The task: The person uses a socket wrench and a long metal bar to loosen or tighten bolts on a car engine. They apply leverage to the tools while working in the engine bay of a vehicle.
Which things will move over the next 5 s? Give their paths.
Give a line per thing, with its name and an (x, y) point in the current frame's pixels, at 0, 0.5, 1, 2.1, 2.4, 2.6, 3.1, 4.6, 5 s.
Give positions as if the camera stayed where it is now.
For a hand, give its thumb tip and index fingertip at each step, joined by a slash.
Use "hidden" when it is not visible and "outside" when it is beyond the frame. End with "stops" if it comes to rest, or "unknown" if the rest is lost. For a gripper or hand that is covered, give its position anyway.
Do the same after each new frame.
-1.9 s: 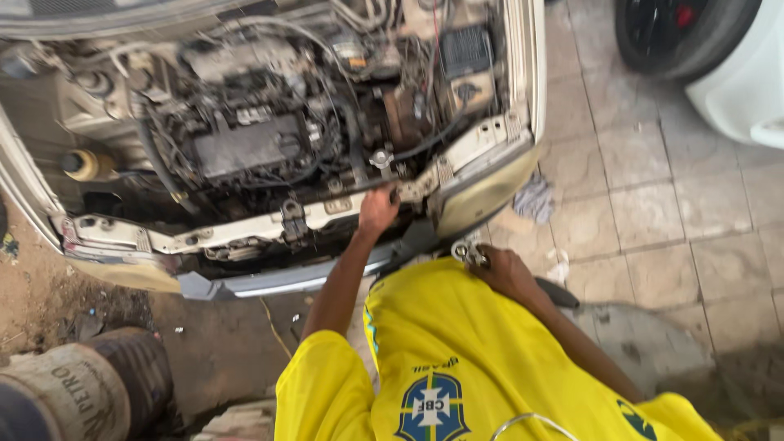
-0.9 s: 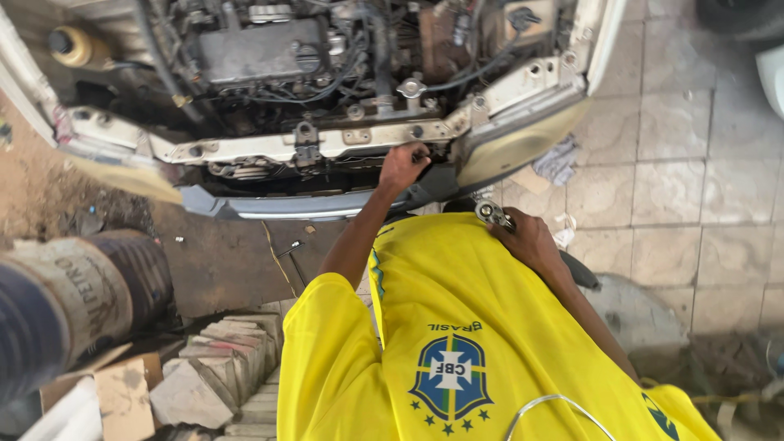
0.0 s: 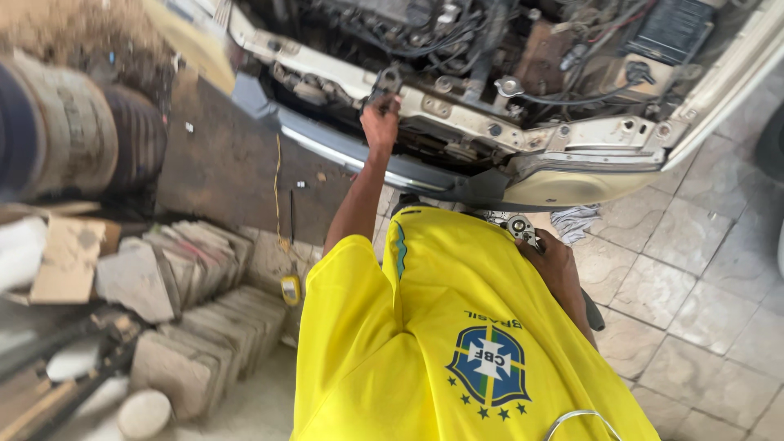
ratchet wrench with long extension bar: (522, 230) (505, 222) (499, 221) (517, 232) (521, 234) (518, 240) (508, 253) (491, 245) (481, 245)
small metal bolt: (385, 105) (328, 155) (407, 119) hidden hidden hidden hidden hidden hidden
left hand: (395, 100)/(394, 98) (333, 148)/(331, 145) (415, 117)/(413, 108) (458, 115)/(465, 98) (456, 120)/(461, 104) (454, 122)/(456, 111) (455, 117)/(458, 114) (343, 82)/(338, 101) (360, 74)/(352, 99)
right hand: (518, 242)/(528, 244) (500, 234)/(507, 231) (496, 232)/(503, 229) (515, 243)/(525, 238) (518, 245)/(528, 244) (515, 251)/(524, 248) (505, 265)/(516, 262) (487, 256)/(497, 257) (476, 255)/(486, 255)

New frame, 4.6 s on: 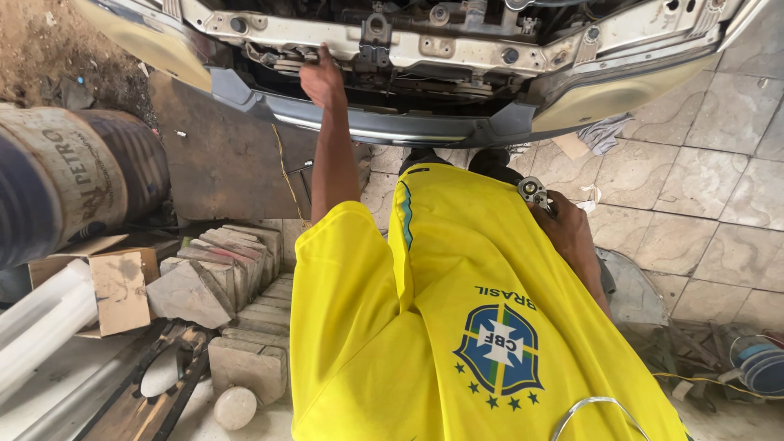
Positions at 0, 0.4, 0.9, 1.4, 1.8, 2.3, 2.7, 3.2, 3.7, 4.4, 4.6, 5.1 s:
ratchet wrench with long extension bar: (533, 191) (522, 193) (517, 203) (510, 203) (502, 202) (498, 198) (501, 196) (499, 194) (484, 203) (494, 205) (501, 207) (534, 211)
small metal bolt: hidden hidden hidden hidden hidden hidden hidden (362, 78) (419, 62) (484, 56) (517, 56) (604, 37)
left hand: (324, 46)/(325, 68) (340, 30)/(339, 62) (343, 22)/(330, 54) (338, 22)/(325, 56) (335, 15)/(329, 38) (340, 20)/(337, 18) (337, 45)/(326, 64) (371, 76)/(365, 66) (432, 62)/(431, 53) (493, 65)/(493, 57) (522, 65)/(521, 55) (609, 45)/(618, 32)
right hand: (531, 204)/(542, 201) (519, 206)/(529, 202) (514, 214)/(525, 208) (507, 216)/(518, 207) (501, 217)/(513, 207) (495, 212)/(508, 204) (498, 209)/(508, 203) (496, 207)/(508, 200) (481, 215)/(495, 208) (490, 219)/(504, 210) (495, 220)/(510, 212) (529, 222)/(540, 216)

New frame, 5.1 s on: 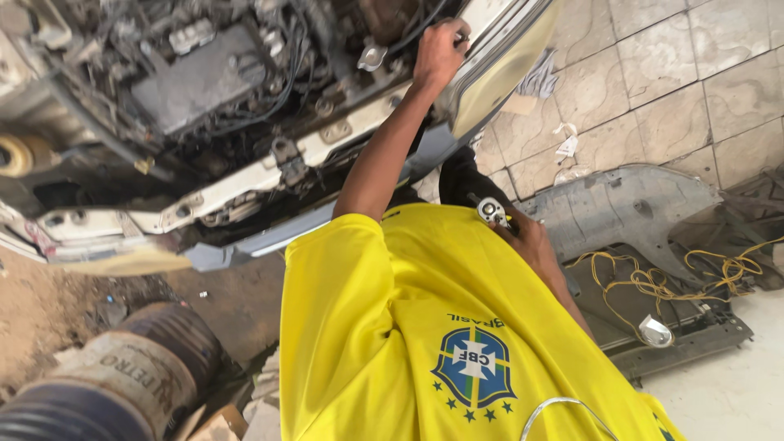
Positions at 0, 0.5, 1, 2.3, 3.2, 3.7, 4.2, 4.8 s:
ratchet wrench with long extension bar: (492, 212) (567, 178) (622, 119) (594, 106) (380, 222) (345, 262) (314, 231) (288, 303)
left hand: (468, 42)/(467, 29) outside outside (346, 277)/(348, 284) (308, 281)/(310, 277) (261, 213)/(301, 196) (237, 182)/(261, 187) (279, 205)/(279, 222)
right hand: (492, 226)/(501, 211) (570, 191)/(576, 181) (624, 133)/(635, 125) (582, 131)/(584, 110) (374, 241)/(383, 234) (339, 283)/(330, 250) (316, 243)/(327, 230) (278, 335)/(278, 322)

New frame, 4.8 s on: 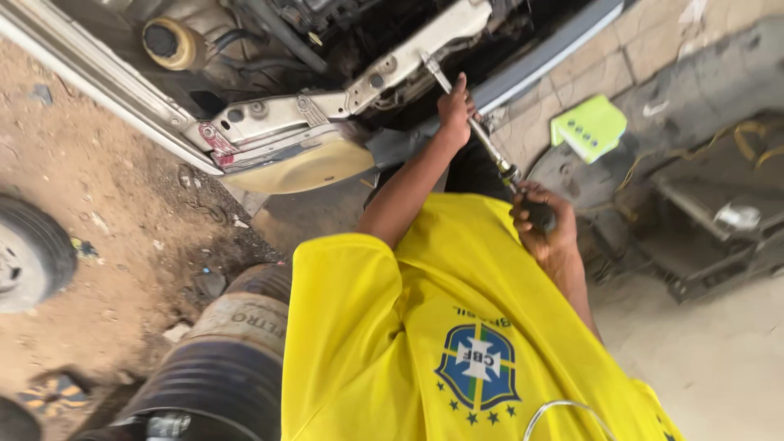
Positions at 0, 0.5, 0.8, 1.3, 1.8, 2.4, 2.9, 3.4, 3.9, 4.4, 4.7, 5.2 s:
ratchet wrench with long extension bar: (510, 175) (514, 188) (494, 190) (470, 198) (461, 204) (471, 199) (480, 194) (470, 195) (444, 214) (446, 211) (443, 212) (435, 219)
left hand: (464, 73)/(462, 97) (429, 96)/(448, 110) (405, 109)/(428, 117) (400, 109)/(419, 120) (398, 111)/(416, 122) (391, 107)/(412, 112) (414, 123)/(424, 139) (420, 127)/(419, 136) (414, 143)/(413, 152) (417, 139)/(414, 148) (416, 138)/(412, 148) (412, 143)/(413, 152)
right hand: (537, 195)/(525, 185) (549, 195)/(537, 197) (528, 195)/(515, 198) (507, 198)/(491, 201) (469, 215)/(465, 215) (481, 213)/(475, 214) (503, 190)/(498, 201) (496, 190)/(485, 197) (446, 237)/(434, 239) (520, 195)/(512, 194) (535, 155)/(520, 160) (508, 184)/(518, 184)

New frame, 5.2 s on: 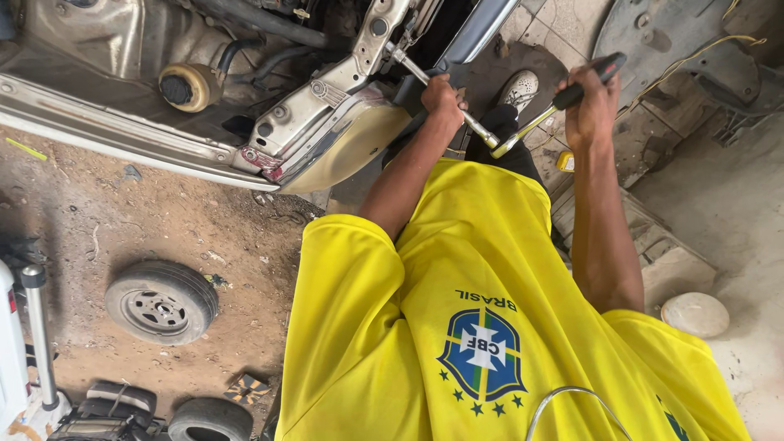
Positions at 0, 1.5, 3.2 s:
ratchet wrench with long extension bar: (499, 148) (521, 111) (502, 142)
left hand: (445, 74)/(449, 83) (470, 55)/(439, 38) (479, 122)/(476, 122)
right hand: (575, 74)/(588, 68) (582, 42)/(588, 45) (590, 56)/(587, 68)

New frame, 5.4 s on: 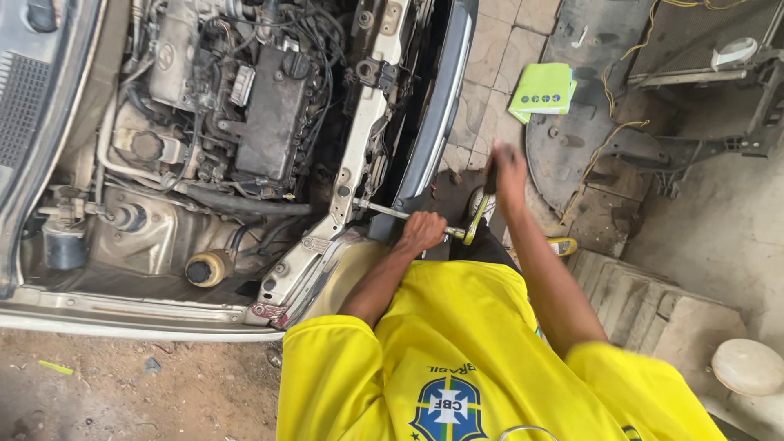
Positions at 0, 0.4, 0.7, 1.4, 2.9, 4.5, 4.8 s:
ratchet wrench with long extension bar: (468, 236) (463, 225) (467, 229) (468, 227) (481, 199) (475, 201) (475, 202)
left hand: (439, 229)/(435, 229) (439, 224)/(434, 223) (435, 222)/(433, 223) (437, 222)/(433, 223) (444, 199)/(439, 199) stops
right hand: (496, 145)/(493, 156) (464, 236)/(475, 240) (492, 174)/(490, 180) (479, 214)/(485, 205) (472, 270)/(473, 257) unknown

